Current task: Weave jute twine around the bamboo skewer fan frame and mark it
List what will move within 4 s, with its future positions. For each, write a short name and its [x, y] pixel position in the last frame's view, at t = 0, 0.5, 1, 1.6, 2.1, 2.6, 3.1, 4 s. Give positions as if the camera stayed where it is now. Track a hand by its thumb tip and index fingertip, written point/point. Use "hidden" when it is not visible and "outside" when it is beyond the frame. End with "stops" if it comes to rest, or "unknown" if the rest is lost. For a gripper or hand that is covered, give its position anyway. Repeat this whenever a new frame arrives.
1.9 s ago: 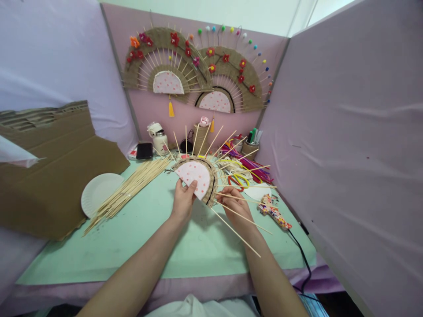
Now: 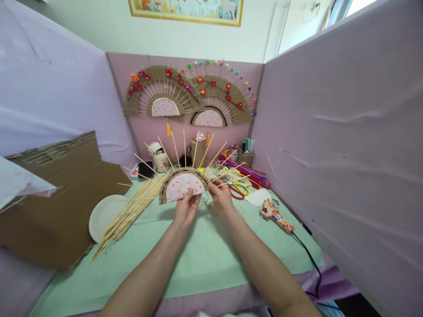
cardboard fan frame with bamboo skewers: [184, 184] [185, 185] [187, 186] [185, 186] [186, 185] [187, 186] [208, 174] [215, 169]
loose piece of jute twine: [208, 203] [208, 203] [208, 203] [208, 203] [208, 203] [208, 203] [208, 203] [200, 198]
left hand: [192, 189]/[188, 185] [194, 191]/[189, 186] [197, 192]/[192, 188] [195, 192]/[190, 188] [196, 192]/[190, 187] [196, 192]/[191, 187] [202, 194]/[198, 190] [217, 211]/[213, 209]
right hand: [209, 184]/[212, 181] [209, 186]/[212, 184] [213, 183]/[216, 181] [215, 184]/[217, 183] [211, 184]/[212, 182] [209, 186]/[208, 183] [220, 179]/[221, 177] [229, 175]/[229, 173]

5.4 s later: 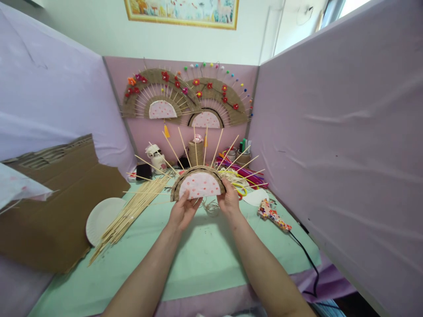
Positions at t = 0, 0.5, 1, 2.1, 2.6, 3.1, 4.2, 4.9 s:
cardboard fan frame with bamboo skewers: [199, 182] [199, 183] [202, 185] [201, 186] [198, 187] [197, 190] [190, 203] [188, 221]
loose piece of jute twine: [211, 208] [211, 208] [211, 208] hidden hidden hidden [211, 176] [211, 176]
left hand: [189, 190]/[191, 185] [189, 189]/[190, 185] [194, 192]/[195, 188] [189, 193]/[192, 188] [184, 192]/[187, 189] [185, 194]/[186, 194] [178, 209]/[178, 210] [176, 227]/[171, 231]

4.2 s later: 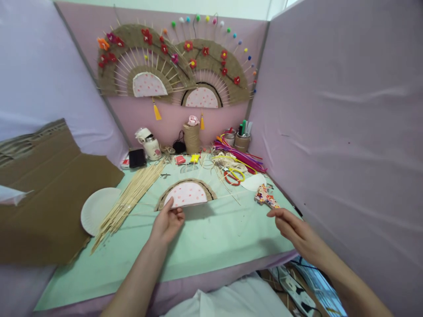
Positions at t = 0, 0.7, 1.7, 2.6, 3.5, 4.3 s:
cardboard fan frame with bamboo skewers: [186, 193] [186, 211] [183, 209] [183, 211] [179, 196] [185, 200]
left hand: [174, 200]/[174, 200] [173, 217]/[168, 222] [171, 223]/[171, 229] [172, 225]/[174, 228] [167, 211]/[166, 213] [171, 213]/[174, 214]
right hand: [275, 221]/[267, 217] [251, 208]/[248, 205] [213, 199]/[209, 196] [210, 195]/[202, 186] [216, 195]/[215, 194] [212, 193]/[212, 190]

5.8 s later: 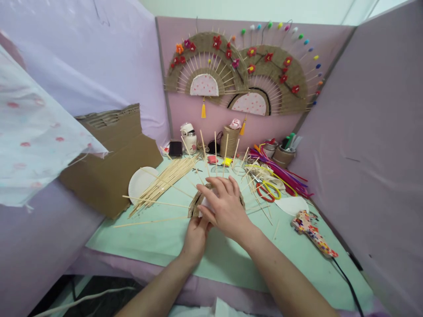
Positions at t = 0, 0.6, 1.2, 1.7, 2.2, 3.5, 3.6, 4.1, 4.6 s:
cardboard fan frame with bamboo skewers: [213, 199] [212, 197] [212, 195] [216, 209] [218, 213] stops
floral hot glue gun: [313, 232] [313, 232] [313, 232] [308, 224] [321, 231] [323, 234] stops
right hand: [201, 205]/[198, 189] [197, 221]/[188, 212] [230, 224]/[223, 216] [309, 233]/[313, 223] [327, 238]/[329, 225] [222, 231]/[219, 192] [222, 231]/[218, 193] [222, 228]/[218, 192] [237, 228]/[234, 198]

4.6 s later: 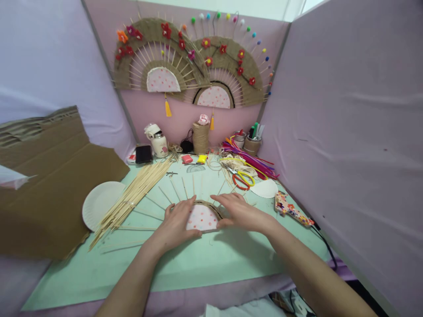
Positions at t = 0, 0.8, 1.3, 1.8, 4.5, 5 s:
left hand: [200, 232]/[197, 197] [189, 190]/[186, 185] unknown
right hand: [217, 228]/[210, 198] [206, 180]/[201, 179] [202, 190]/[196, 183] [199, 194]/[193, 189] unknown

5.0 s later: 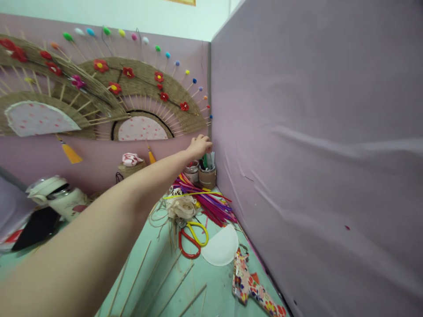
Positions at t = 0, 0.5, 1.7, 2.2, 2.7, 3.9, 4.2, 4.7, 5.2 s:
clear plastic ruler: [209, 159] [179, 160] outside outside outside [139, 300] [131, 283] [89, 283] [95, 289]
red and white pen: hidden hidden hidden [124, 225] [125, 222] outside outside outside outside
left hand: [210, 150]/[210, 152] [165, 152]/[162, 154] outside outside outside outside/[145, 277] outside/[130, 272] [79, 316]/[87, 267] [93, 315]/[99, 273]

